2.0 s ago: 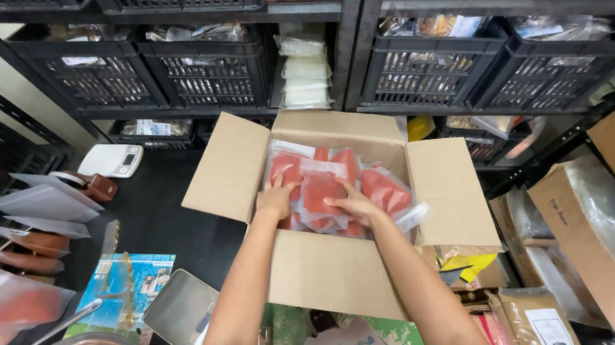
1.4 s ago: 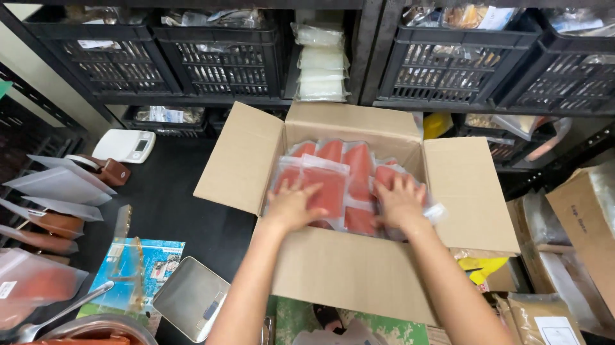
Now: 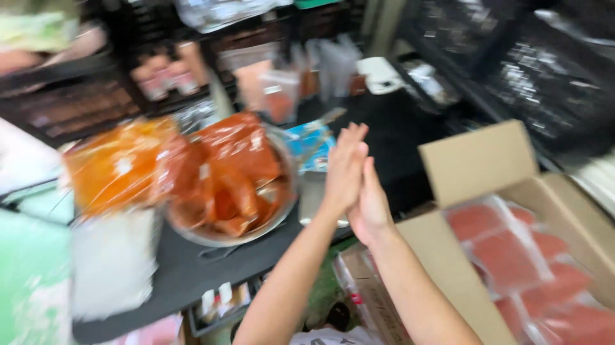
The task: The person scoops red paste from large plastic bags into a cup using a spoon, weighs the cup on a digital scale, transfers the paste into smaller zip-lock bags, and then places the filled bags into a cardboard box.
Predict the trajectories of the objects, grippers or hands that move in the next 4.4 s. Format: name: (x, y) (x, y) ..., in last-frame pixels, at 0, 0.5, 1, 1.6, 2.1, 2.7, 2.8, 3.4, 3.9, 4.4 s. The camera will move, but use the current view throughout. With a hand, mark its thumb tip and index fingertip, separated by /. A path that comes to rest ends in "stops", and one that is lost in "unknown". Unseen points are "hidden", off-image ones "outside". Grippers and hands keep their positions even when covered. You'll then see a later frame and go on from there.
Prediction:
clear zip-lock bag: hidden (124, 264) (131, 251) (146, 225) (152, 225) (148, 218) (155, 225) (101, 210) (142, 206) (151, 204)
left hand: (355, 153)/(355, 136) (133, 252)/(130, 260) (150, 261)/(153, 262) (169, 237)/(173, 232) (170, 239)/(171, 240) (145, 238)/(142, 230) (130, 230)/(131, 228) (75, 222)/(53, 210) (102, 227)/(113, 222) (111, 223)/(124, 217)
right hand: (369, 153)/(348, 139) (147, 275)/(147, 251) (139, 266)/(156, 270) (161, 229)/(156, 238) (173, 236)/(171, 246) (168, 230)/(164, 236) (167, 234)/(171, 234) (118, 216)/(117, 205) (153, 212)/(147, 182) (162, 212)/(155, 179)

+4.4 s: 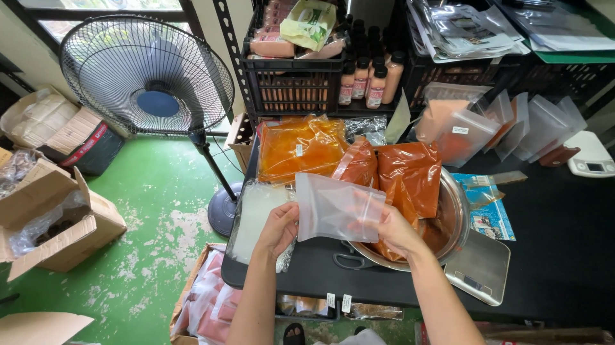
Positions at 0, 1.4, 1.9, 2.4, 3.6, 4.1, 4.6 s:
clear zip-lock bag: (336, 208) (335, 220) (340, 240) (307, 228) (332, 240) stops
translucent plastic funnel cup: (357, 216) (357, 216) (357, 216) (358, 212) (345, 214) stops
metal spoon: hidden hidden hidden hidden hidden (398, 240) (416, 235)
left hand: (296, 208)/(304, 207) (296, 212)/(301, 215) (340, 265)/(325, 212) (315, 239)/(294, 208) (352, 249)/(317, 205) stops
right hand: (354, 222)/(354, 190) (360, 232)/(358, 201) (344, 250)/(342, 233) (355, 248)/(355, 237) (406, 222)/(406, 220) (402, 240)/(397, 244) (449, 239)/(430, 239)

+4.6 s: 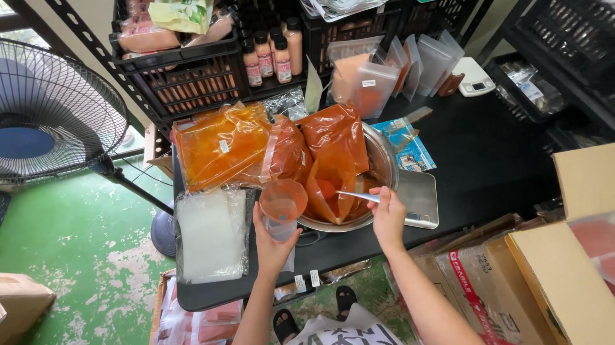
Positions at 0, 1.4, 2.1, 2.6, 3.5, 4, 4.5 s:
clear zip-lock bag: (281, 230) (286, 233) (289, 229) (282, 240) (275, 245) (278, 238) (280, 236)
translucent plastic funnel cup: (283, 200) (287, 203) (292, 201) (285, 212) (272, 217) (278, 207) (282, 205)
metal spoon: (356, 195) (373, 190) (325, 197) (304, 226) (340, 198) (354, 201) (369, 193)
left hand: (301, 231)/(253, 202) (307, 234)/(257, 205) (309, 232)/(260, 202) (300, 234)/(250, 212) (295, 242)/(245, 219) (296, 237)/(255, 212) (299, 237)/(257, 210)
right hand: (384, 188)/(368, 194) (423, 184)/(404, 187) (366, 186)/(349, 192) (327, 233)/(316, 232) (337, 202)/(339, 199) (385, 193)/(371, 199) (412, 184)/(397, 188)

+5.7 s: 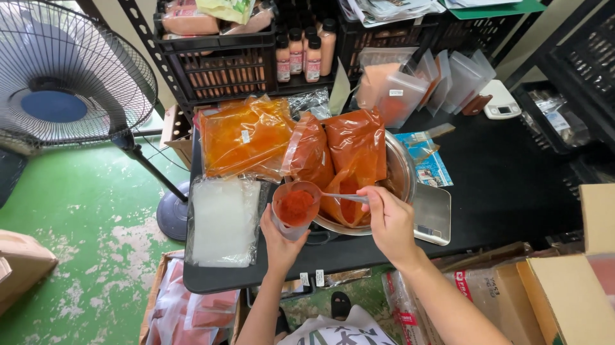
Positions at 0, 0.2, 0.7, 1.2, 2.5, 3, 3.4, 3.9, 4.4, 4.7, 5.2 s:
translucent plastic funnel cup: (295, 203) (292, 208) (291, 208) (293, 208) (297, 206) (294, 208) (298, 204) (301, 203) (294, 208) (291, 210) (285, 212)
metal spoon: (332, 196) (323, 205) (311, 226) (376, 180) (376, 198) (387, 194) (392, 187) (333, 206) (318, 222) stops
right hand: (371, 192)/(354, 195) (347, 215)/(335, 213) (328, 245)/(322, 240) (416, 197)/(401, 198) (416, 195)/(400, 199) (434, 191)/(416, 195) (448, 183)/(427, 188) (365, 199)/(352, 203) (331, 235)/(325, 233) (335, 237)/(329, 233) (334, 241)/(331, 234)

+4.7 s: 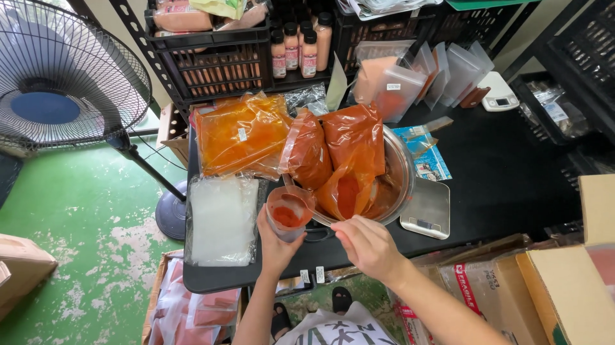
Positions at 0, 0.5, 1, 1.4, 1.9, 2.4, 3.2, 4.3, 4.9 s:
metal spoon: (317, 214) (314, 216) (317, 217) (312, 230) (316, 220) (308, 231) (307, 228) (363, 192) (356, 201)
left hand: (305, 235)/(265, 201) (298, 233)/(263, 205) (301, 239)/(265, 203) (297, 236)/(265, 199) (293, 236)/(264, 201) (293, 232)/(265, 200) (295, 233)/(263, 199) (298, 239)/(251, 200) (306, 233)/(269, 194)
right hand: (335, 234)/(329, 230) (334, 237)/(331, 230) (356, 217)/(343, 219) (330, 242)/(324, 243) (341, 241)/(335, 235) (330, 260)/(326, 249) (325, 256)/(324, 248) (398, 220)/(388, 217) (359, 198)/(354, 201)

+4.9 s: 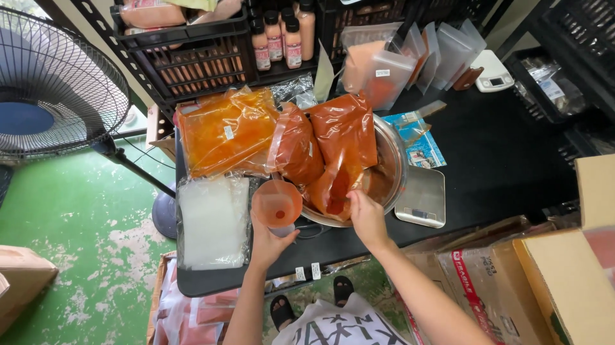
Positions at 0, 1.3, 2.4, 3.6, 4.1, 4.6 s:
metal spoon: (347, 196) (382, 173) (325, 197) (298, 235) (303, 227) (302, 227)
right hand: (350, 192)/(345, 195) (433, 173)/(416, 175) (366, 198)/(350, 202) (326, 253)/(322, 245) (324, 252)/(321, 242) (320, 240)/(315, 240)

